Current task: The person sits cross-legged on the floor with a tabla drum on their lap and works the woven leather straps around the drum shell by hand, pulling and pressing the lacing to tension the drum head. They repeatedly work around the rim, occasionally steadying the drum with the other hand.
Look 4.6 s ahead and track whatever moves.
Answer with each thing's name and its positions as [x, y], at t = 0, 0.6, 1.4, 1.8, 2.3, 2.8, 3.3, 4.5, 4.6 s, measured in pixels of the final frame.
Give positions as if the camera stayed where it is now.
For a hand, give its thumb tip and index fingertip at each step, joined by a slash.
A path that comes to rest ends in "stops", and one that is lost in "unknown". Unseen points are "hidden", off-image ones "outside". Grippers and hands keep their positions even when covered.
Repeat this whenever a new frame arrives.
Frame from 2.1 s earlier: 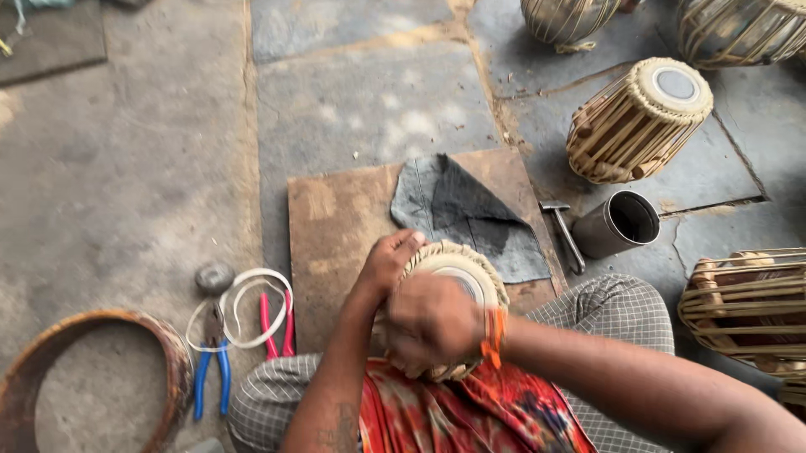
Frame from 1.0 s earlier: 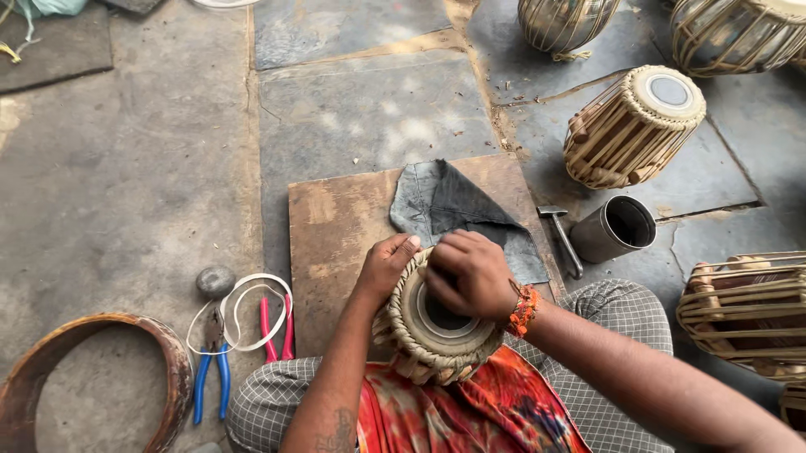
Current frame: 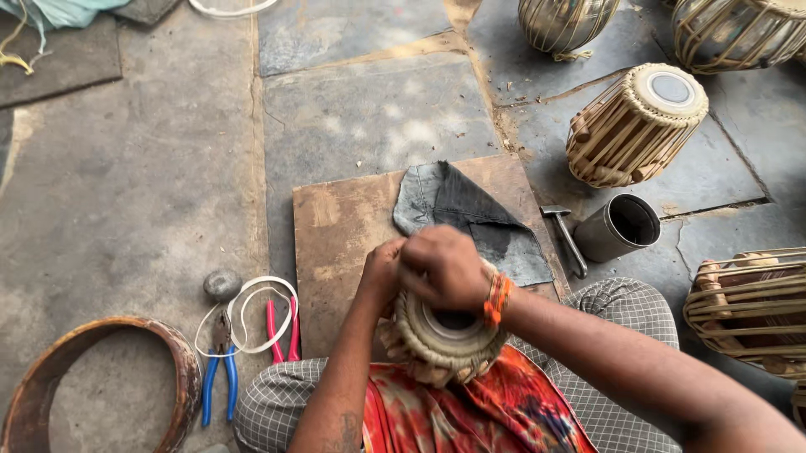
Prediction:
left hand: [417, 245]/[419, 247] [421, 245]/[415, 256] [418, 244]/[407, 260] [419, 244]/[411, 260] [420, 247]/[410, 265] [418, 244]/[414, 258] [419, 244]/[408, 263] [413, 253]/[406, 270] [409, 248]/[400, 266]
right hand: [407, 310]/[412, 303] [411, 303]/[427, 295] [413, 312]/[421, 302] [407, 342]/[427, 329] [410, 318]/[433, 310] [413, 342]/[419, 330] [432, 355]/[444, 342] [428, 380]/[429, 366] [421, 348]/[425, 334]

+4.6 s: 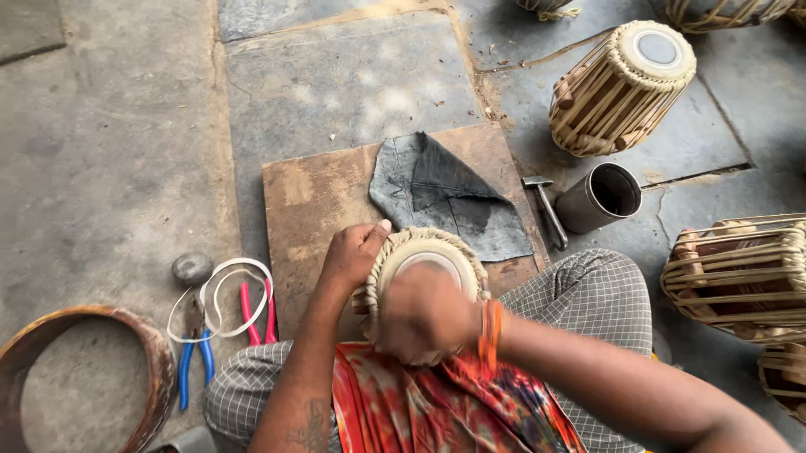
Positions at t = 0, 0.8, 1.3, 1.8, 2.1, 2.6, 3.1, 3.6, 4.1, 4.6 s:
small tabla drum with braided rim and black centre: [423, 289] [408, 289] [405, 292] [405, 292] [399, 282] [393, 287] [393, 285] [402, 295] stops
smooth black polishing stone: hidden [497, 242] [473, 385] [362, 366] [370, 350] [365, 368] [365, 362] [370, 381] [297, 292] [312, 309]
left hand: [385, 222]/[378, 241] [447, 359]/[432, 309] [477, 411]/[431, 359] [394, 358]/[342, 314] [397, 349]/[344, 309] [392, 359]/[352, 335] [393, 356]/[342, 319] [404, 375]/[385, 351] [304, 263]/[300, 265] [312, 276]/[312, 280]
right hand: [396, 325]/[399, 311] [513, 198]/[504, 214] [493, 324]/[460, 322] [478, 304]/[452, 240] [417, 312]/[401, 263] [414, 334]/[393, 294] [417, 323]/[397, 284] [464, 306]/[447, 249] [441, 358]/[430, 289] [455, 362]/[432, 288]

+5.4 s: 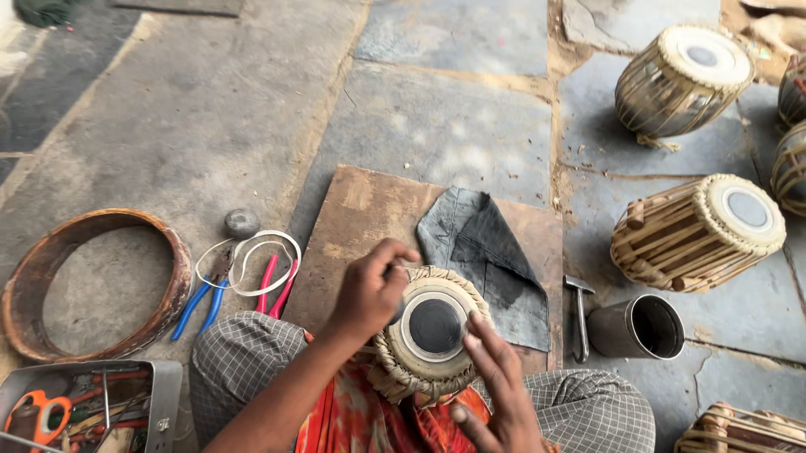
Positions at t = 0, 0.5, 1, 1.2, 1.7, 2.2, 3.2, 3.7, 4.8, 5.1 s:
small tabla drum with braided rim and black centre: [428, 333] [420, 326] [417, 324] [415, 323] [417, 336] [415, 330] stops
left hand: [398, 269]/[408, 261] [465, 295]/[472, 281] [470, 288]/[459, 287] [456, 278]/[448, 276] [457, 304]/[441, 299] [477, 314]/[463, 312] [480, 303]/[462, 302] [484, 323]/[467, 311] [497, 308]/[482, 298] [498, 328]/[480, 318]
right hand: [434, 401]/[447, 337] [484, 316]/[499, 269] [462, 277]/[446, 264] [457, 281]/[443, 268] [460, 283]/[444, 270] [456, 278]/[441, 267] [456, 280]/[443, 266] [460, 280]/[443, 268] [469, 299]/[468, 267] [416, 402]/[487, 334]

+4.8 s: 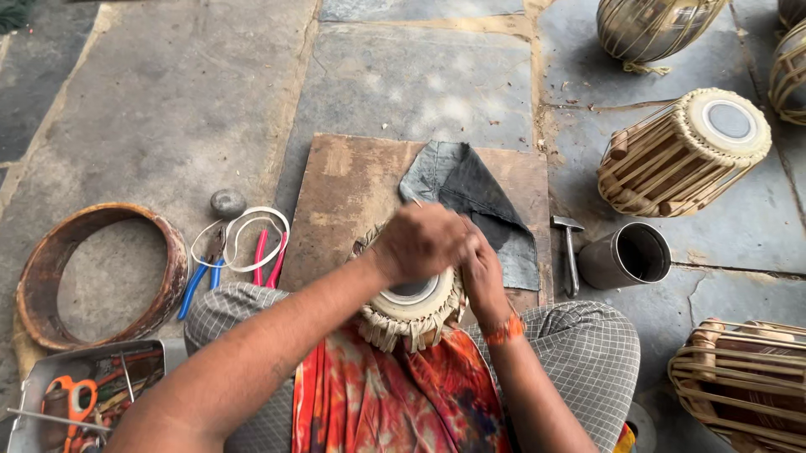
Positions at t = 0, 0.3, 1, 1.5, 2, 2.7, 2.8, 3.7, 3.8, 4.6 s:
left hand: [478, 253]/[462, 245] [479, 272]/[462, 265] [479, 259]/[458, 255] [476, 260]/[462, 251] [471, 245]/[464, 243] [483, 244]/[464, 242] [483, 272]/[484, 261] [484, 243]/[465, 231] [478, 250]/[466, 236] [441, 264]/[428, 239]
right hand: [452, 249]/[450, 218] [411, 352]/[473, 280] [410, 346]/[469, 274] [411, 344]/[446, 283] [414, 348]/[473, 278] [414, 345]/[468, 278] [414, 345]/[458, 280] [420, 346]/[472, 280] [422, 345]/[471, 281] [420, 339]/[476, 267]

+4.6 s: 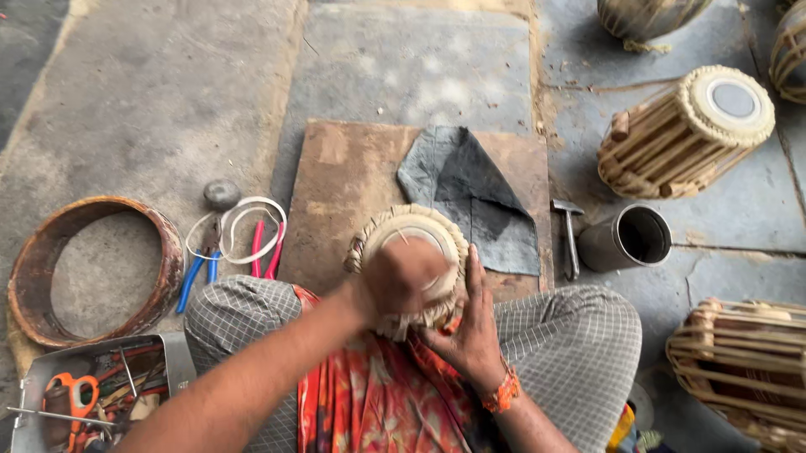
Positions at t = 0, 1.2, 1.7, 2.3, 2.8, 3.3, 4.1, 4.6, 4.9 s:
left hand: [441, 251]/[427, 226] [456, 260]/[446, 236] [455, 234]/[448, 229] [491, 269]/[485, 260] [477, 241]/[460, 224] [490, 297]/[472, 271] [483, 283]/[476, 254] [469, 259]/[463, 237] [474, 256]/[462, 234]
right hand: [420, 327]/[476, 253] [423, 329]/[478, 251] [424, 329]/[470, 258] [419, 335]/[439, 278] [448, 324]/[471, 244] [413, 342]/[443, 280] [421, 340]/[465, 260] stops

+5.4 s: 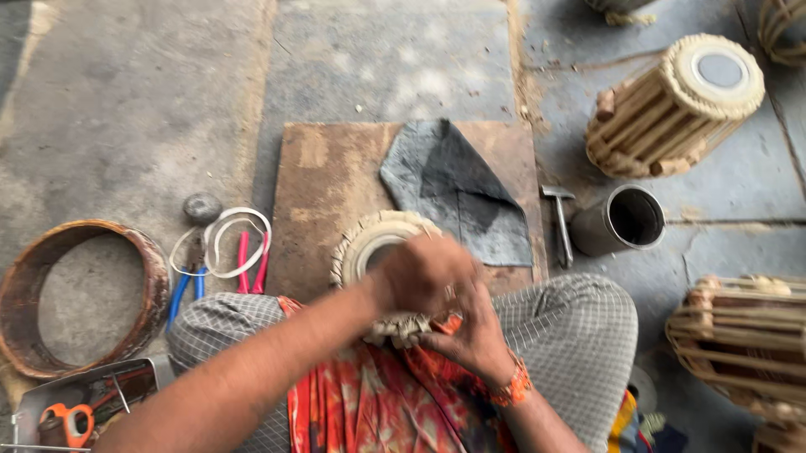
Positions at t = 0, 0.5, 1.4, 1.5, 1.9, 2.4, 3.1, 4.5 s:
left hand: [456, 248]/[443, 225] [463, 248]/[439, 229] [469, 260]/[454, 240] [467, 248]/[445, 221] [447, 273]/[430, 240] [428, 281]/[413, 242] [442, 297]/[426, 260] [460, 278]/[435, 248]
right hand: [419, 339]/[435, 292] [413, 333]/[455, 247] [417, 332]/[443, 269] [420, 331]/[460, 253] stops

